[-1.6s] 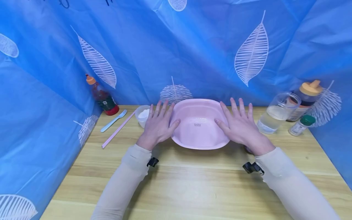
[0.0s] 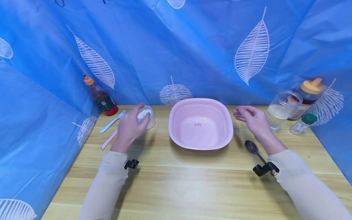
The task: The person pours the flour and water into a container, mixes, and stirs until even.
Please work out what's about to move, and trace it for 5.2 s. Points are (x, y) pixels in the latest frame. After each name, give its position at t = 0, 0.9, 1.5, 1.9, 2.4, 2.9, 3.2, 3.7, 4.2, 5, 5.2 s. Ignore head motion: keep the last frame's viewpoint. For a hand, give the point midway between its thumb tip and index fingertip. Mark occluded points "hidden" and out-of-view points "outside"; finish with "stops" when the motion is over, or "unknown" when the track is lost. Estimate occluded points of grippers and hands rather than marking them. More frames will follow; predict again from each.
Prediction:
small plastic jar of flour: (146, 117) (146, 117) (146, 117) (146, 116) (145, 117) (145, 115) (148, 114) (155, 111) (162, 110) (173, 111) (175, 112)
left hand: (145, 108) (135, 113) (140, 116) (142, 116) (144, 115) (144, 114) (146, 112) (154, 111) (161, 110) (173, 112) (174, 112)
right hand: (240, 107) (236, 115) (233, 115) stops

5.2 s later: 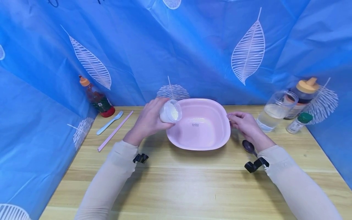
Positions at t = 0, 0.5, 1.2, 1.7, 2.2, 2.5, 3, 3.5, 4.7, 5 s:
small plastic jar of flour: (171, 112) (173, 113) (177, 114) (178, 115) (179, 115) stops
left hand: (172, 113) (175, 114) (179, 114) (181, 115) (183, 116) stops

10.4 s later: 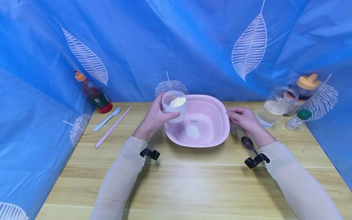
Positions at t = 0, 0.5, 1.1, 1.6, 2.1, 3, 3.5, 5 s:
small plastic jar of flour: (174, 106) (169, 104) (151, 108) (140, 113) (136, 115) stops
left hand: (175, 103) (166, 100) (148, 103) (138, 110) (134, 112) (128, 113) (127, 108) (164, 116)
right hand: (228, 111) (228, 111) (227, 111) (228, 111) (228, 111) (228, 111) (232, 111) (269, 120)

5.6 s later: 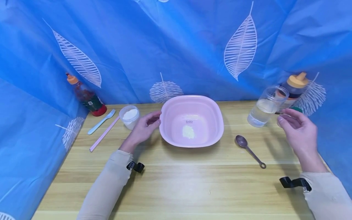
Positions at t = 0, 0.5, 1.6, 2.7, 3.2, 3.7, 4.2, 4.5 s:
clear plastic water cup: (267, 106) (267, 106) (268, 106) (255, 110) (246, 112) (238, 111) (232, 114) (230, 115)
right hand: (284, 114) (277, 108) (266, 105) (252, 110) (246, 114) (241, 115) (237, 117) (236, 118)

